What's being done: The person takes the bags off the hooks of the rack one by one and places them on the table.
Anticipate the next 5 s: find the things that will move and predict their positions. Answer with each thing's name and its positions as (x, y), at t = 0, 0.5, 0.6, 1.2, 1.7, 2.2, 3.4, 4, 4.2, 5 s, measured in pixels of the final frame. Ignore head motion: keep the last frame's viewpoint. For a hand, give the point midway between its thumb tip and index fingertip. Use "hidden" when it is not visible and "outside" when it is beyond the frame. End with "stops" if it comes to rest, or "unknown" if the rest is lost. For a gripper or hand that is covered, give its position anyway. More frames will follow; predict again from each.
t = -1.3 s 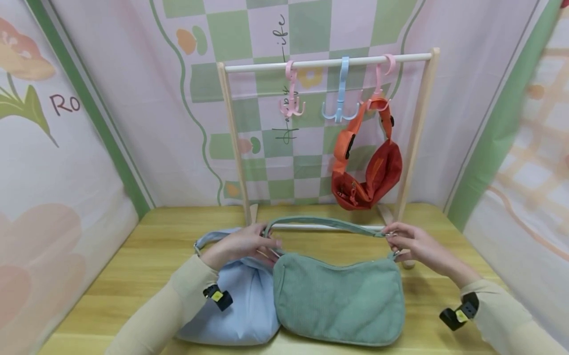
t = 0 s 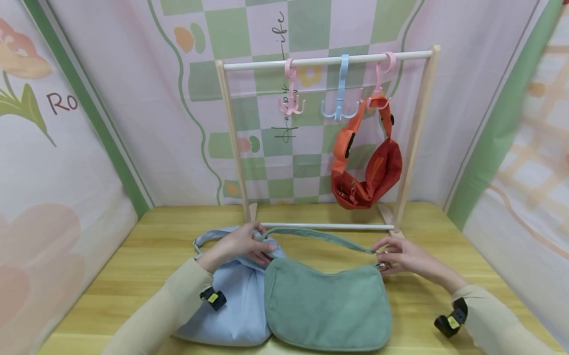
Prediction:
left hand: (283, 242) (281, 245) (281, 246) (280, 248) (280, 249) (280, 249) (282, 247) (283, 242) (284, 238) (292, 207)
right hand: (388, 254) (384, 259) (384, 259) (383, 255) (379, 255) (378, 257) (381, 256) (384, 247) (385, 244) (392, 223)

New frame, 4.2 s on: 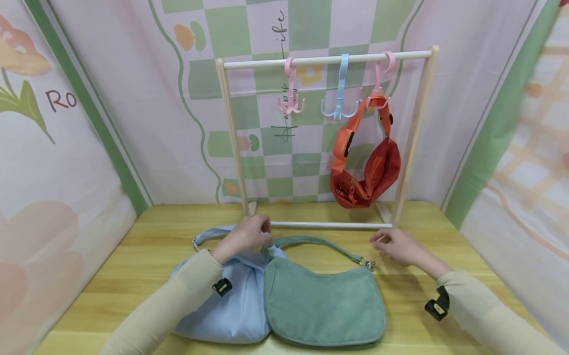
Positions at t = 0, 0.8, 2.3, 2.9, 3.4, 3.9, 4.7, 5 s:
left hand: (284, 236) (291, 205) (310, 164) (319, 156) (324, 150) (331, 144) (343, 141) (350, 140)
right hand: (384, 243) (391, 222) (400, 176) (408, 148) (411, 131) (410, 117) (412, 102) (414, 94)

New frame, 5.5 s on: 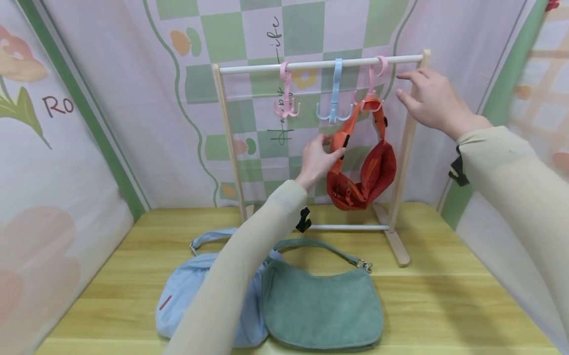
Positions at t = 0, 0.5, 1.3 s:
right hand: (410, 82) (407, 73) (399, 62)

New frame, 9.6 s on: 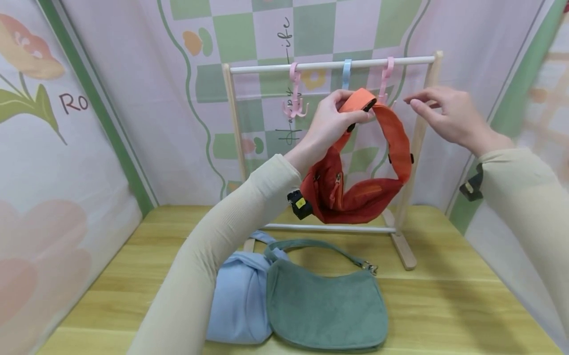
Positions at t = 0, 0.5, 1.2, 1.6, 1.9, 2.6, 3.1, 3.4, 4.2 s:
red bag with orange strap: (353, 195) (350, 198) (345, 203) (342, 204) (341, 206) (345, 209) (355, 215) (357, 217) (362, 219)
left hand: (379, 106) (373, 113) (365, 122) (361, 123) (358, 126) (356, 130) (353, 134) (354, 135) (353, 142)
right hand: (422, 102) (420, 116) (404, 138) (394, 150) (384, 158) (387, 158) (398, 155) (403, 152) (413, 150)

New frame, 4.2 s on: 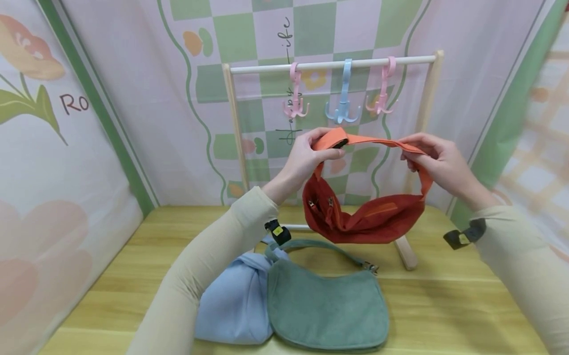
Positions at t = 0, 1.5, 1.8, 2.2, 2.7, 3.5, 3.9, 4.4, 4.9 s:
red bag with orange strap: (363, 219) (368, 225) (367, 226) (366, 226) (367, 229) (371, 230) (373, 227) (378, 230) (382, 236)
left hand: (354, 142) (348, 154) (345, 155) (342, 155) (339, 156) (335, 162) (334, 166) stops
right hand: (414, 150) (425, 160) (427, 161) (430, 163) (432, 166) (438, 174) (445, 175) (452, 177) (457, 179)

